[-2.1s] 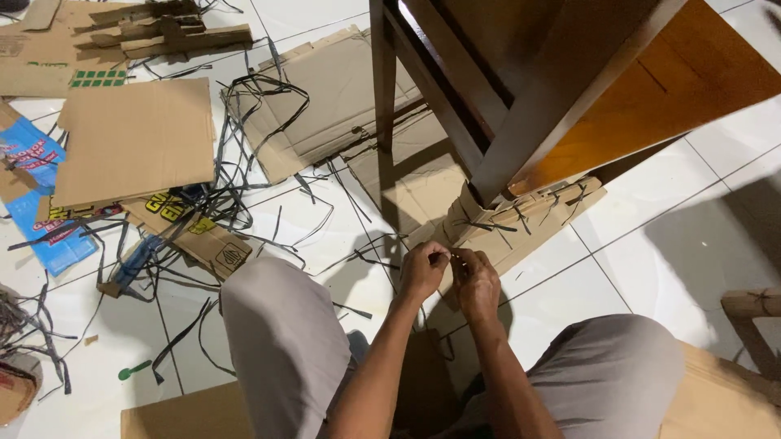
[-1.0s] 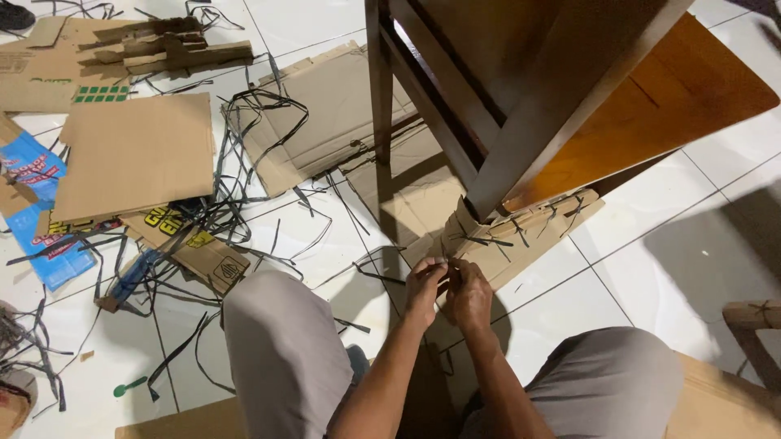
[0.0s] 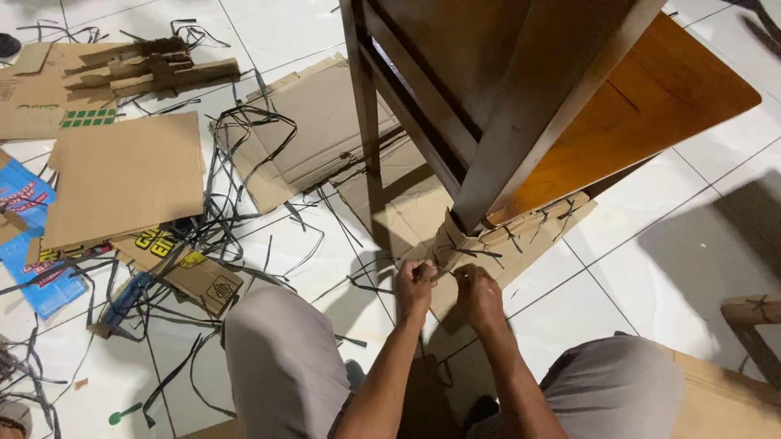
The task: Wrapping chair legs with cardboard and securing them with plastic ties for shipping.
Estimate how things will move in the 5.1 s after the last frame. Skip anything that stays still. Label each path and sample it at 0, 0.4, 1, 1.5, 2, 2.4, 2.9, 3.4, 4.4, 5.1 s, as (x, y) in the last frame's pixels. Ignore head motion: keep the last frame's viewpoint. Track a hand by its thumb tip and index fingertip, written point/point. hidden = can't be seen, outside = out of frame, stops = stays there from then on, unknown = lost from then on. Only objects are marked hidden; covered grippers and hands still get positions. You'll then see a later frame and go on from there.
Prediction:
left hand: (430, 266)/(426, 265) (424, 262)/(424, 264) (427, 265)/(427, 265) (437, 280)/(437, 280) (441, 273)/(435, 264) (441, 273)/(444, 271) (434, 278)/(435, 261) (430, 272)/(434, 255) (437, 262)/(439, 267) (433, 268)/(434, 266)
right hand: (459, 277)/(457, 274) (446, 285)/(444, 279) (457, 290)/(448, 286) (461, 288)/(453, 277) (451, 283)/(451, 271) (452, 284)/(447, 280) (447, 278)/(444, 280) (442, 274)/(441, 279) (442, 270)/(447, 269) (439, 273)/(438, 268)

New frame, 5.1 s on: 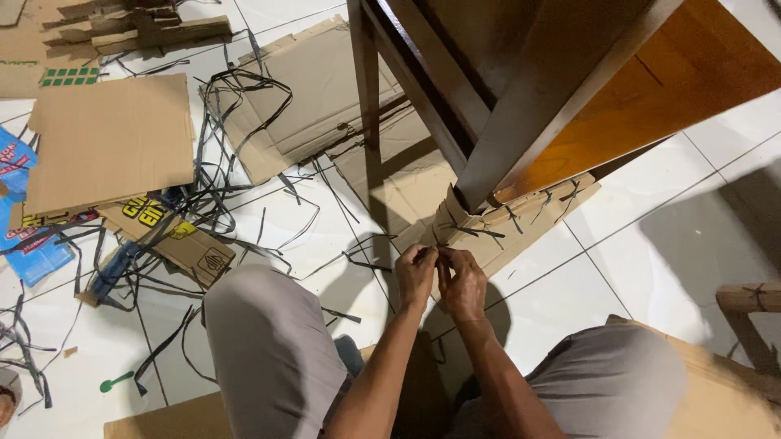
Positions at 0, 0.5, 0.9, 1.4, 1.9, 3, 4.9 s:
left hand: (434, 253)/(435, 251) (432, 254)/(432, 248) (437, 250)/(435, 249) (434, 252)/(435, 249) (430, 249)/(433, 246) (427, 242)/(430, 246) (366, 289)/(364, 285)
right hand: (441, 258)/(440, 253) (443, 260)/(441, 253) (441, 254)/(442, 254) (444, 255)/(442, 255) (445, 256)/(453, 251) (438, 262)/(435, 273) (415, 319)/(417, 311)

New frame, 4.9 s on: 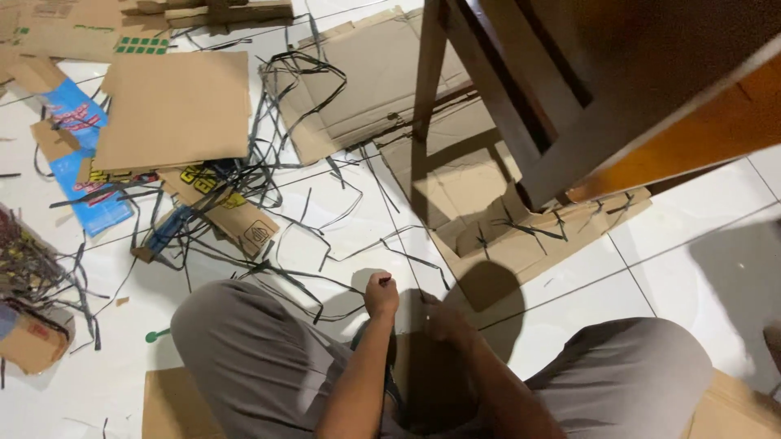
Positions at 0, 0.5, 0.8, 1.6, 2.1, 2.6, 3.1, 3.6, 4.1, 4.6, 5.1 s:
thin black plastic tie: (372, 244) (372, 251) (373, 248) (458, 290) (491, 289) (495, 258) (482, 252) (479, 252) (481, 252) (470, 250) (473, 249)
left hand: (393, 280)/(391, 276) (385, 275)/(377, 258) (386, 274)/(376, 258) (461, 312)/(464, 307) (487, 318)/(488, 322) (474, 263)/(465, 247) (484, 262)/(480, 248) (478, 257)/(473, 234) (472, 253)/(474, 235) (454, 229)/(458, 234) (478, 219)/(468, 232)
right hand: (437, 316)/(439, 308) (412, 342)/(421, 344) (418, 335)/(425, 339) (466, 276)/(468, 272) (500, 287)/(497, 282) (497, 270)/(504, 269) (474, 267)/(488, 254) (472, 260)/(486, 252) (472, 257)/(479, 258) (469, 263)/(477, 256) (470, 271)/(467, 258)

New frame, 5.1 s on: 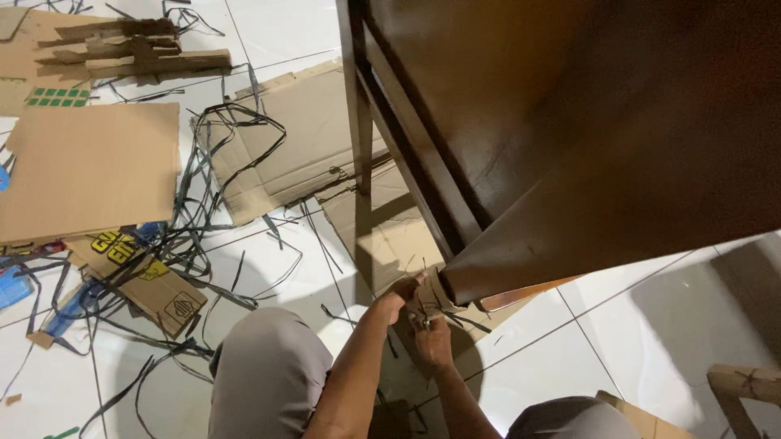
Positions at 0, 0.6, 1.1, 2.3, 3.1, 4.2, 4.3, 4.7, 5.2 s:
thin black plastic tie: (421, 306) (418, 308) (410, 312) (417, 335) (413, 334) (411, 326) (410, 326) stops
left hand: (425, 274)/(419, 284) (416, 280)/(422, 274) (397, 292)/(390, 297) (420, 333)/(415, 325) (404, 336)/(408, 328) (409, 324)/(407, 322) (410, 322)/(406, 321) (408, 317)/(412, 316) (410, 317)/(412, 317)
right hand: (421, 327)/(418, 312) (418, 325)/(414, 319) (414, 318)/(424, 308) (414, 359)/(414, 349) (421, 332)/(421, 329) (412, 341)/(413, 332) (413, 341)/(415, 331) (413, 332)/(419, 329) (412, 331)/(414, 332)

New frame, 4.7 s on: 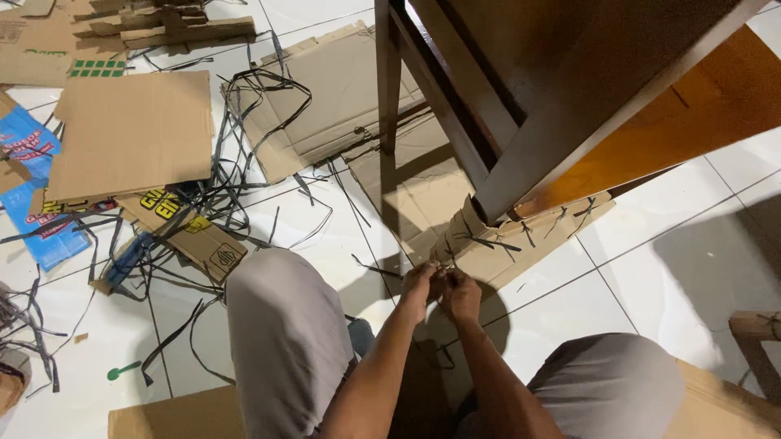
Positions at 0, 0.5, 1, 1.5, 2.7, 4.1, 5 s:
left hand: (436, 261)/(439, 263) (437, 265)/(438, 266) (439, 266)/(432, 267) (421, 256)/(419, 257) (427, 259)/(425, 263) (431, 261)/(427, 268) (434, 261)/(430, 269)

